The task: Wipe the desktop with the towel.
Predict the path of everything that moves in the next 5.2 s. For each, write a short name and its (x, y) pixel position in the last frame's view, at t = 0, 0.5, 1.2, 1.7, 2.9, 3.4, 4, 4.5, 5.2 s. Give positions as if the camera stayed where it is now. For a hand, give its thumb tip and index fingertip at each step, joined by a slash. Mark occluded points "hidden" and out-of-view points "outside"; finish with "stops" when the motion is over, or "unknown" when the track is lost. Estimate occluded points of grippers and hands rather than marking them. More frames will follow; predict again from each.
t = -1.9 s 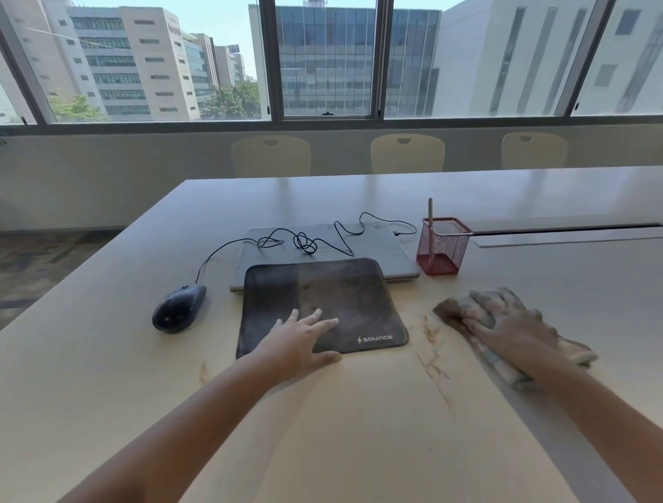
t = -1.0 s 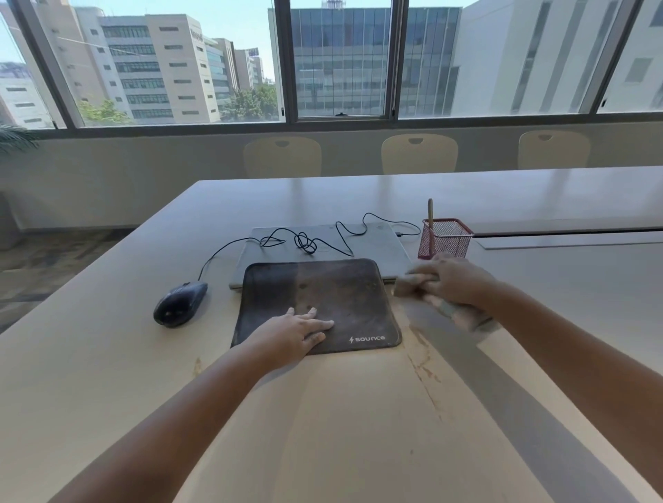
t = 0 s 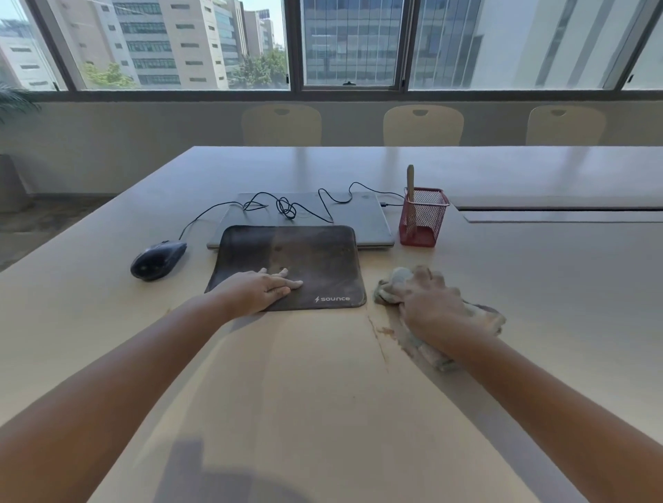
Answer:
striped folded towel: (439, 316) (431, 297) (523, 359) (377, 404) (192, 307) (202, 419) (216, 371) (561, 497) (347, 438)
left hand: (288, 288)/(302, 281) (290, 291)/(304, 282) (290, 290)/(304, 280) (291, 289)/(302, 281) (92, 321)/(106, 302) (93, 324)/(110, 307) (100, 324)/(121, 305) (231, 358)/(243, 327) (232, 360)/(243, 326)
right hand: (399, 303)/(384, 284) (396, 282)/(386, 269) (489, 328)/(479, 310) (337, 364)/(331, 341) (137, 281)/(154, 266) (151, 352)/(164, 341) (168, 353)/(189, 330) (486, 421)/(503, 407) (285, 414)/(307, 364)

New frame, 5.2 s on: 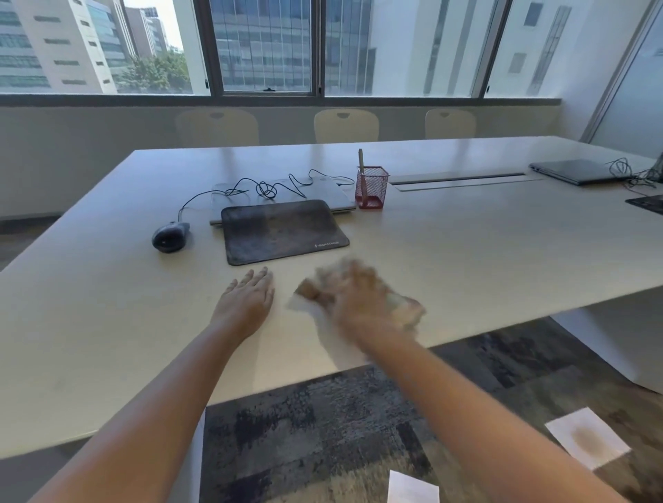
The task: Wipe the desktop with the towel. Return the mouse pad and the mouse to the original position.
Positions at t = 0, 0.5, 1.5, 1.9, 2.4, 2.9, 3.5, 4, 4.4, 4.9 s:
striped folded towel: (365, 302) (543, 340) (380, 298) (380, 298) (419, 267) (431, 234) (431, 240) stops
left hand: (269, 286)/(268, 267) (268, 285)/(268, 265) (270, 284)/(269, 263) (270, 285)/(268, 263) (267, 285)/(266, 263) (261, 283)/(257, 264) (261, 283)/(258, 264) (250, 267)/(251, 253) (242, 258)/(244, 263) (229, 296)/(242, 279)
right hand: (325, 296)/(330, 269) (513, 301)/(516, 297) (354, 278)/(373, 257) (348, 288)/(356, 261) (395, 257)/(401, 239) (417, 221)/(416, 205) (398, 236)/(410, 219) (342, 248)/(330, 236) (336, 243)/(331, 241) (339, 238)/(336, 242)

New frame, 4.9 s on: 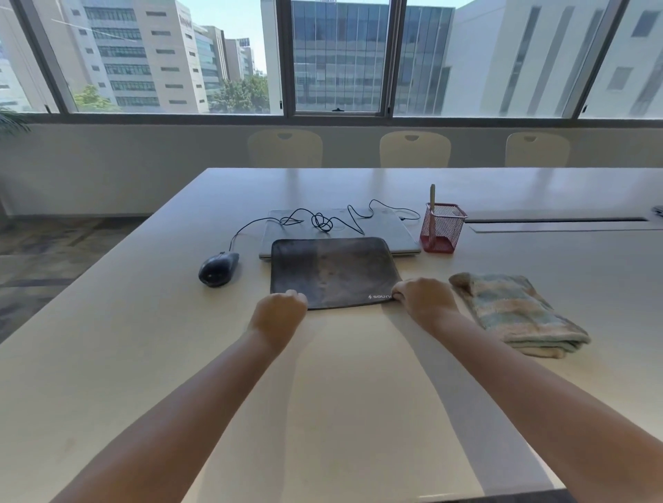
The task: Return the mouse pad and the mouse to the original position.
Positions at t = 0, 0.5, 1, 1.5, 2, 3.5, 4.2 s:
black mouse pad: (335, 272) (336, 287) (336, 326) stops
black wired mouse: (219, 269) (219, 269) (219, 269) (219, 269) (219, 269) (268, 266) (333, 307)
left hand: (266, 350)/(282, 333) (262, 371)/(280, 356) (238, 420)/(262, 406) (292, 358)/(279, 320) (291, 357)/(276, 318) (279, 276)/(249, 262) (349, 315)/(305, 292)
right hand: (399, 292)/(395, 295) (406, 311)/(401, 316) (411, 356)/(410, 355) (347, 340)/(349, 310) (347, 343)/(348, 313) (346, 342)/(346, 313) (371, 344)/(379, 313)

